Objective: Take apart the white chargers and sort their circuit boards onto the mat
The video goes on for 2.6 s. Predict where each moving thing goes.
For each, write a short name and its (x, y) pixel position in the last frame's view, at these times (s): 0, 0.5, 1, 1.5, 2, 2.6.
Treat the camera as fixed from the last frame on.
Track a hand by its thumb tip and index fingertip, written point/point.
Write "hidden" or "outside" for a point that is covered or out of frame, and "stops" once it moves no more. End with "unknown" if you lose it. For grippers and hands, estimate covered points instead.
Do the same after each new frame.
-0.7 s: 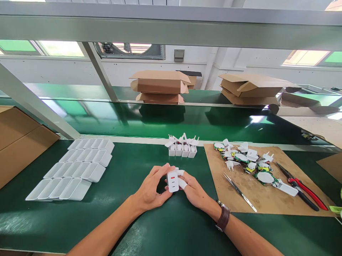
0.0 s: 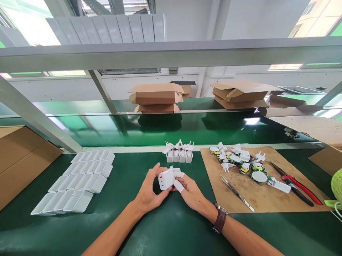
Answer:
white charger with USB ports: (167, 178) (154, 157) (161, 147) (160, 133) (150, 136) (150, 136)
row of opened white chargers: (180, 154) (180, 154) (176, 147) (172, 132) (163, 135) (163, 135)
left hand: (168, 185)/(159, 164) (159, 161)/(148, 147) (161, 150)/(153, 140) (162, 137)/(153, 127) (111, 177)/(110, 169) (145, 175)/(144, 174)
right hand: (172, 182)/(168, 175) (191, 163)/(191, 154) (183, 156)/(184, 145) (179, 140)/(179, 132) (200, 149)/(199, 142) (265, 155)/(262, 144)

